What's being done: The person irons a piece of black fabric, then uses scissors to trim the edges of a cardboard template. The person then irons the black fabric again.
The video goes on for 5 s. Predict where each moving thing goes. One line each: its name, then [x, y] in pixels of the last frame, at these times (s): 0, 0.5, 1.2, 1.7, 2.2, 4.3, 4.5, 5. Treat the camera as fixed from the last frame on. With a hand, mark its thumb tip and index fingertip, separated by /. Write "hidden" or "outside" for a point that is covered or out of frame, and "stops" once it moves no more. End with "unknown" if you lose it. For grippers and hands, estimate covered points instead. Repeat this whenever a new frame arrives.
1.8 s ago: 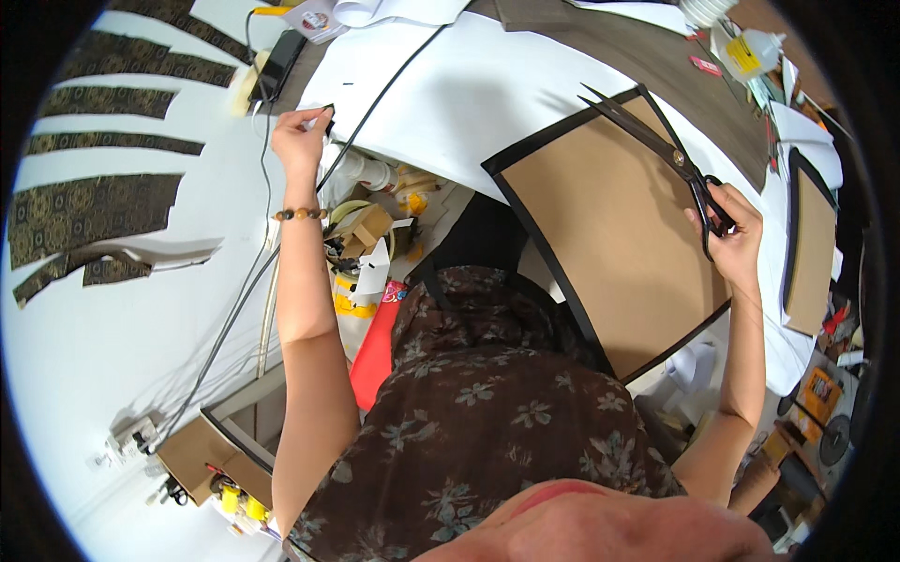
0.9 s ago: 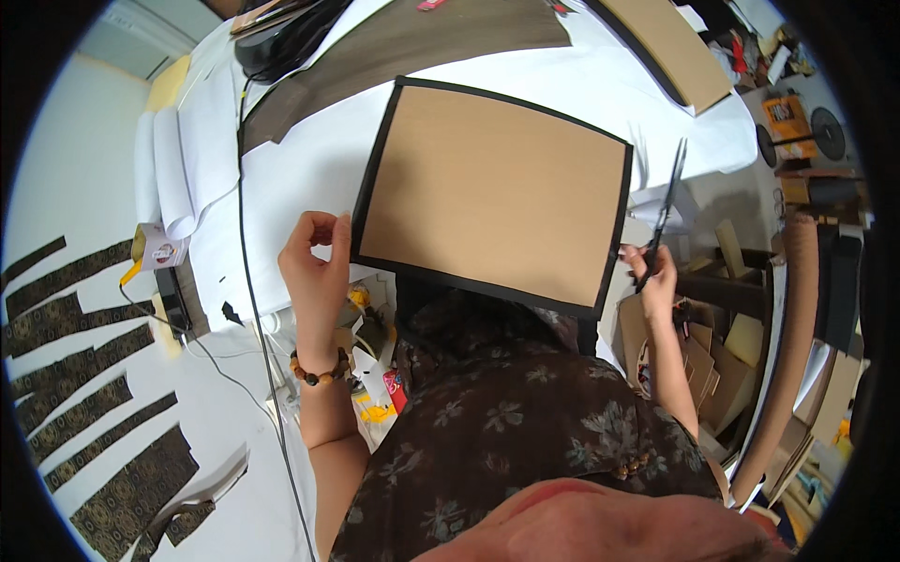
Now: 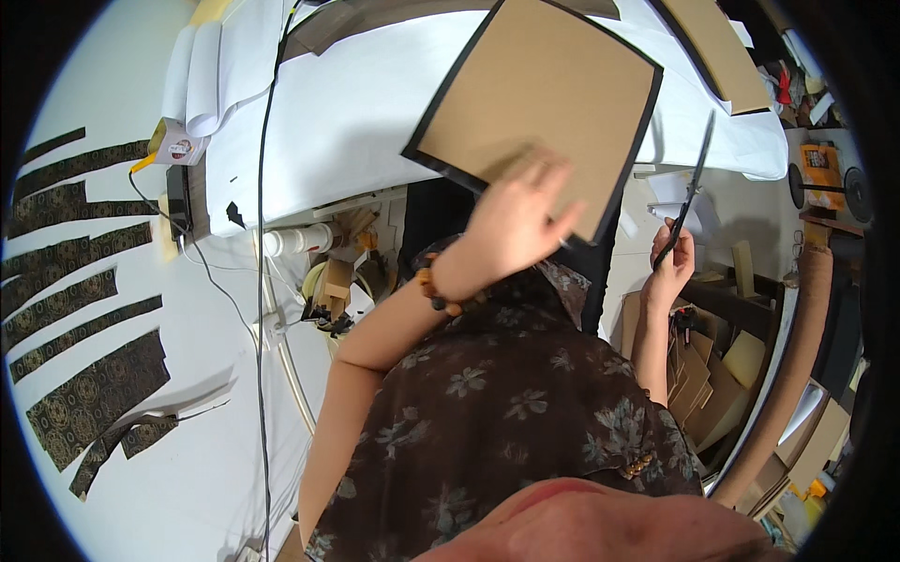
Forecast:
cardboard panel covered with black fabric: [537, 110] [558, 119] [561, 122] [561, 122] [560, 127] stops
large black scissors: [689, 200] [618, 167] [586, 195] [582, 206] [566, 204] [561, 198] stops
left hand: [573, 207]/[559, 167] [447, 196]/[448, 179] [456, 182]/[453, 170] [460, 178]/[457, 171] stops
right hand: [660, 231]/[668, 223] [604, 228]/[622, 205] [612, 248]/[622, 212] [617, 257]/[624, 218] [609, 251]/[607, 212] [609, 239]/[601, 204] stops

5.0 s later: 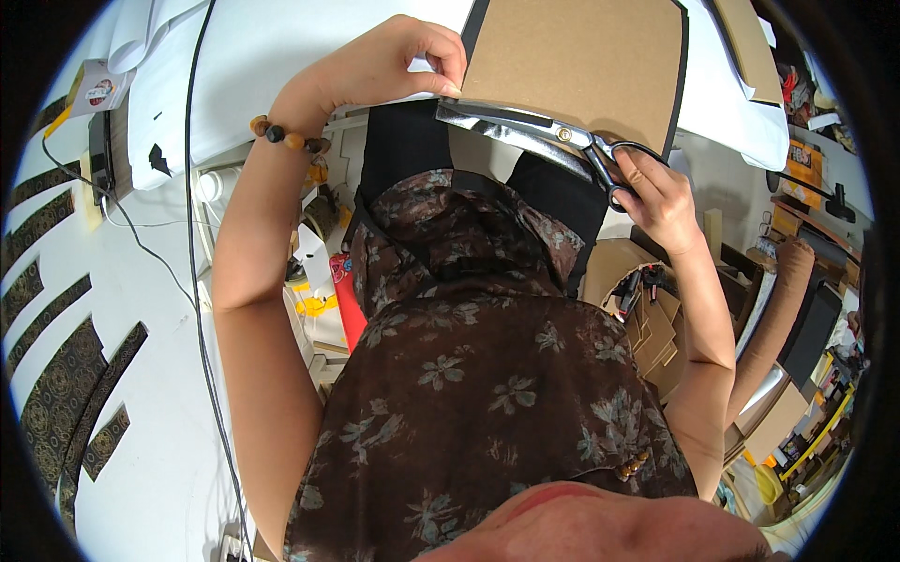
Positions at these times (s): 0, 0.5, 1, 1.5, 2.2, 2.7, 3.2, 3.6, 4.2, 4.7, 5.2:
cardboard panel covered with black fabric: [578, 65] [580, 55] [578, 44] [579, 47] [579, 47] [579, 47] [576, 45] [578, 45] [572, 58] stops
large black scissors: [565, 135] [570, 129] [559, 114] [568, 110] [606, 87] [595, 130] [574, 119] [572, 119] [612, 109] [732, 187] [697, 246]
small black fabric scrap: hidden hidden hidden [426, 53] [157, 154] hidden hidden hidden hidden hidden hidden
left hand: [455, 94]/[443, 86] [446, 80]/[444, 81] [440, 68]/[441, 66] [413, 46]/[418, 40] [166, 150]/[159, 157] [431, 104]/[422, 97] [441, 114]/[433, 100] [443, 114]/[435, 97] [153, 164]/[153, 161] [143, 180]/[136, 163] [532, 172]/[537, 166]
right hand: [620, 190]/[618, 149] [629, 184]/[626, 145] [614, 175]/[613, 133] [624, 163]/[624, 130] [629, 164]/[638, 131] [673, 176]/[664, 180] [654, 162]/[654, 169] [650, 171]/[652, 173] [666, 205]/[646, 182] [735, 263]/[719, 238] [701, 296]/[701, 279]

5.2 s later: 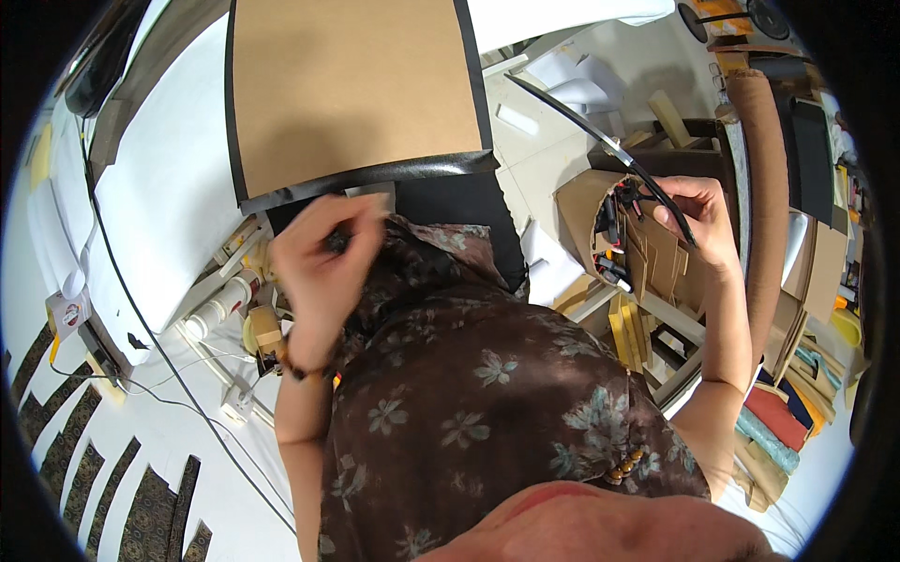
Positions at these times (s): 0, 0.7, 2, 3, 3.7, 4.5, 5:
cardboard panel covered with black fabric: [354, 81] [354, 81] [350, 90] [352, 98] [352, 107] stops
large black scissors: [619, 153] [570, 132] [522, 99] [559, 108] [618, 172] [617, 157] [612, 149]
left hand: [360, 214]/[361, 204] [243, 275]/[227, 265] [482, 171]/[492, 174] [500, 169]/[519, 169] [511, 167]/[525, 175] stops
right hand: [653, 209]/[646, 187] [620, 190]/[604, 167] [504, 175]/[527, 150] [557, 189]/[569, 168] [696, 249]/[698, 212] [705, 219]/[712, 184] [706, 204]/[711, 160]

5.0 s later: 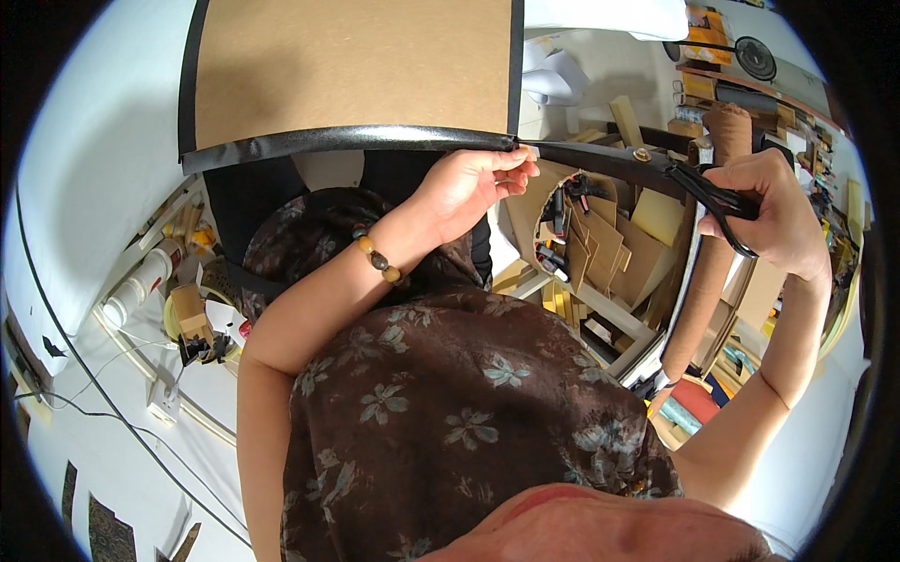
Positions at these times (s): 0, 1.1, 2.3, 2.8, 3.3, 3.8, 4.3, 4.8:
cardboard panel covered with black fabric: [352, 53] outside outside hidden outside [157, 274] [174, 256] [142, 289]
large black scissors: [641, 159] [599, 75] [54, 141] stops
left hand: [516, 152]/[531, 161] [46, 374]/[46, 373] [326, 112]/[313, 111] unknown
right hand: [706, 222]/[714, 187] [630, 159]/[627, 120] [230, 4]/[192, 0] unknown

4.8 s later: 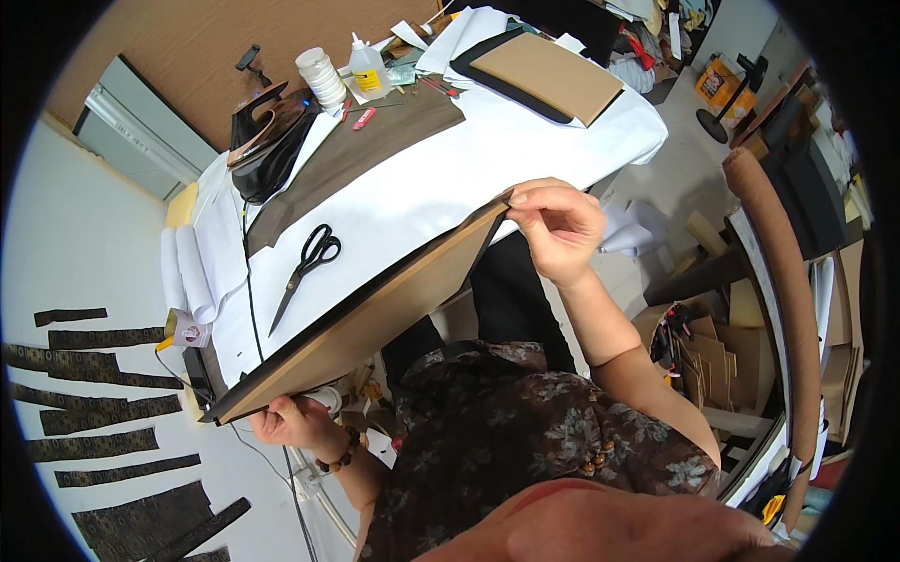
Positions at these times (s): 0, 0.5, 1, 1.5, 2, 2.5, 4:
cardboard panel covered with black fabric: [377, 312] [378, 307] [381, 308] [396, 311] [393, 317] [406, 316] [354, 338]
left hand: [271, 402]/[257, 380] [281, 387]/[277, 376] [350, 356]/[347, 355] [377, 356]/[368, 348] [380, 359]/[370, 352] [376, 343]/[355, 342] [283, 437]/[266, 415]
right hand: [511, 205]/[512, 202] [513, 187]/[508, 183] [389, 345]/[378, 345] [417, 316]/[384, 325] [399, 316]/[393, 321] [400, 319]/[406, 287] [435, 230]/[448, 198]

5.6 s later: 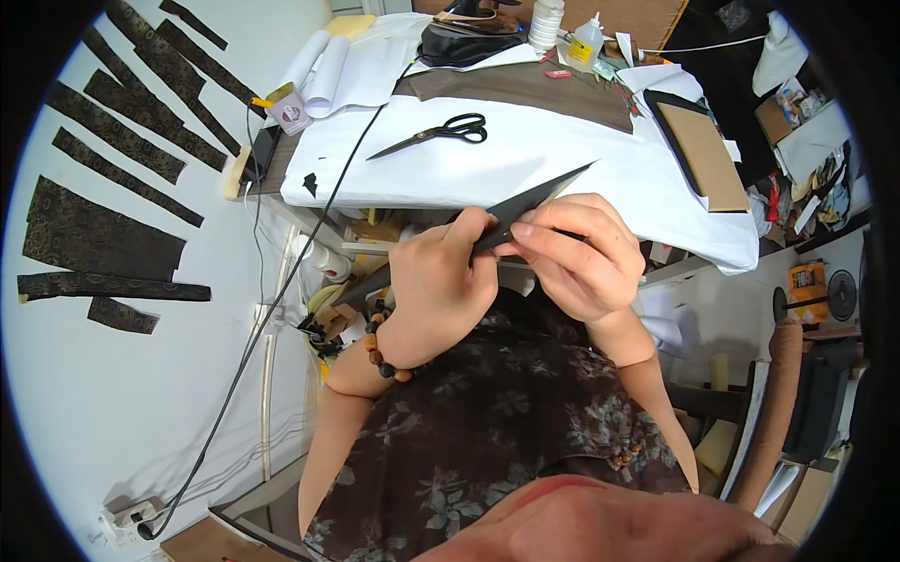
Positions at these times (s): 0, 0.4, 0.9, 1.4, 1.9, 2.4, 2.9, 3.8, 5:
cardboard panel covered with black fabric: [499, 228] [496, 218] [491, 219] [509, 221] [596, 196] [577, 194] [597, 204] [592, 224] [604, 221]
black and copper iron: [472, 11] [472, 11] [472, 11] [472, 11] [472, 11] [488, 26] [630, 26] [677, 291] [674, 301]
left hand: [481, 241]/[481, 234] [483, 242]/[487, 221] [471, 248]/[474, 231] [560, 305]/[581, 285] [583, 297]/[614, 269] [586, 247]/[599, 211] [574, 228]/[588, 202] [626, 242]/[650, 222] [595, 232]/[626, 219]
right hand: [510, 242]/[525, 224] [517, 246]/[519, 235] [499, 239]/[527, 223] [685, 215]/[615, 195] [660, 266]/[660, 268] [501, 7]/outside [644, 7]/[673, 10] [712, 291]/[702, 302] [707, 312]/[702, 318]

